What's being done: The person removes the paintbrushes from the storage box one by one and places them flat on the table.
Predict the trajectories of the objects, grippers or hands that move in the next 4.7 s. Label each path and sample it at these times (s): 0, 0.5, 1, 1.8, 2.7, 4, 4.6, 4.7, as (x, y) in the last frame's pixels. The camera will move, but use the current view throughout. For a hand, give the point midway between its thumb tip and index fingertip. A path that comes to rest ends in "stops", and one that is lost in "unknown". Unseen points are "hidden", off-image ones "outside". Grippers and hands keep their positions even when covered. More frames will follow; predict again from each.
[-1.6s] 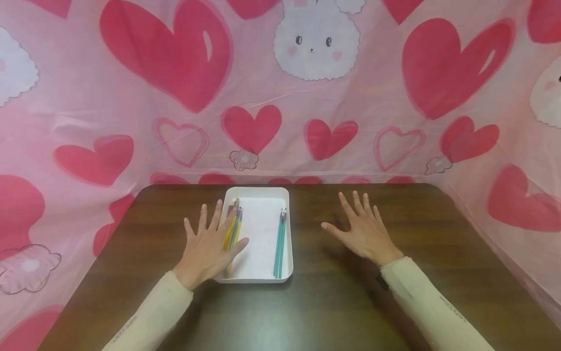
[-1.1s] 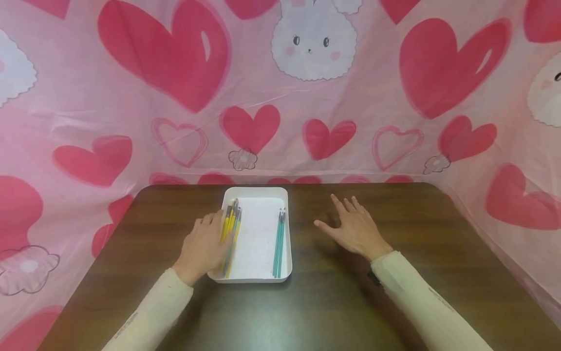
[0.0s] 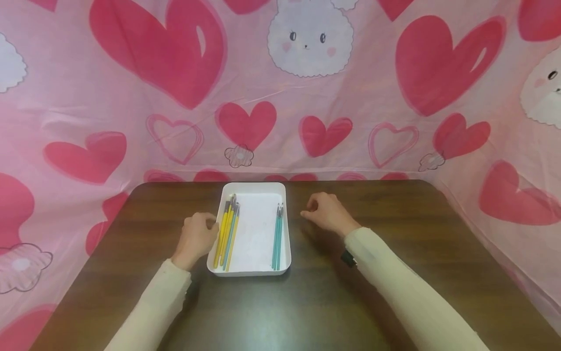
teal paintbrush: (275, 237) (275, 237) (275, 237) (275, 237) (272, 232) (271, 218) (275, 214) (276, 215)
right hand: (304, 215) (293, 215) (280, 219) (274, 216) (270, 225) (273, 221) (276, 215) (277, 215)

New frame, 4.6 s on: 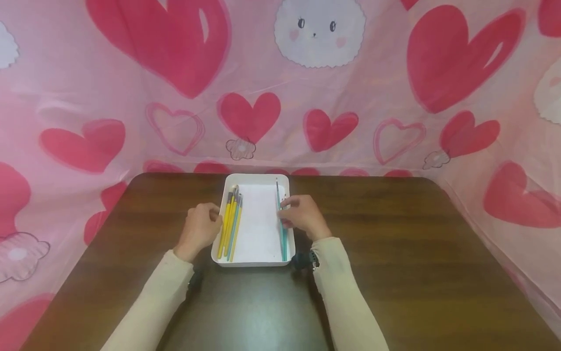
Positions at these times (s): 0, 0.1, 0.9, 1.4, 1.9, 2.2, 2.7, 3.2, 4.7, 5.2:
teal paintbrush: (280, 213) (280, 213) (287, 213) (298, 208) (303, 210) (305, 213) (307, 218) stops
right hand: (278, 211) (279, 211) (286, 207) (297, 204) (303, 206) (305, 210) (307, 216) (307, 217) (309, 211) (305, 205)

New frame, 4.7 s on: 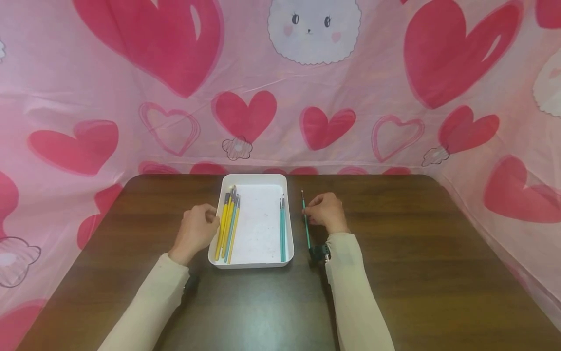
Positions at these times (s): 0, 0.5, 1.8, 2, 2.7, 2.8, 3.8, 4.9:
teal paintbrush: (281, 229) (281, 229) (281, 229) (281, 229) (280, 229) (279, 230) (280, 229) (268, 219)
right hand: (307, 211) (303, 204) (280, 219) (278, 220) (273, 224) (274, 227) (273, 236) (270, 229)

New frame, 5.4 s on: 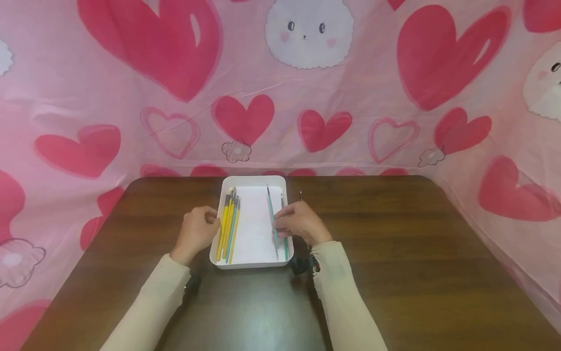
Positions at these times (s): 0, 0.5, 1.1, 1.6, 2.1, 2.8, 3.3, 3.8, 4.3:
teal paintbrush: (273, 219) (280, 216) (289, 213) (300, 212) (310, 213) (316, 217) stops
right hand: (273, 223) (278, 220) (290, 220) (301, 221) (312, 217) (317, 223) (319, 226) (320, 226) (322, 223)

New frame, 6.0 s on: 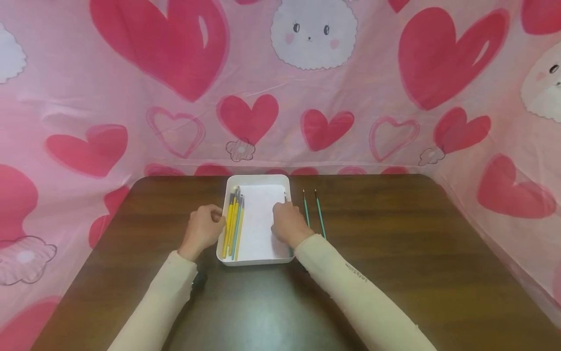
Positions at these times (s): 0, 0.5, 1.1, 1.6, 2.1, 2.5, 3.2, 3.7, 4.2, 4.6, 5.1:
teal paintbrush: (288, 224) (277, 223) (273, 220) (280, 216) (286, 214) (295, 211) (307, 210) (312, 210) (318, 209) (322, 210) (330, 210)
right hand: (277, 222) (275, 225) (273, 224) (280, 220) (286, 217) (295, 214) (307, 213) (313, 213) (319, 212) (323, 212) (331, 214)

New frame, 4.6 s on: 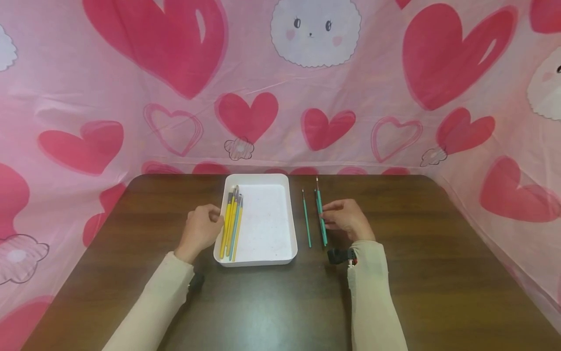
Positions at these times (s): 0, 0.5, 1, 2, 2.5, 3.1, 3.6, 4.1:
teal paintbrush: (322, 211) (330, 211) (333, 213) (333, 216) (334, 215) (334, 215) (334, 216) hidden
right hand: (323, 213) (331, 216) (335, 218) (336, 221) (336, 220) (338, 217) (329, 205) (305, 198)

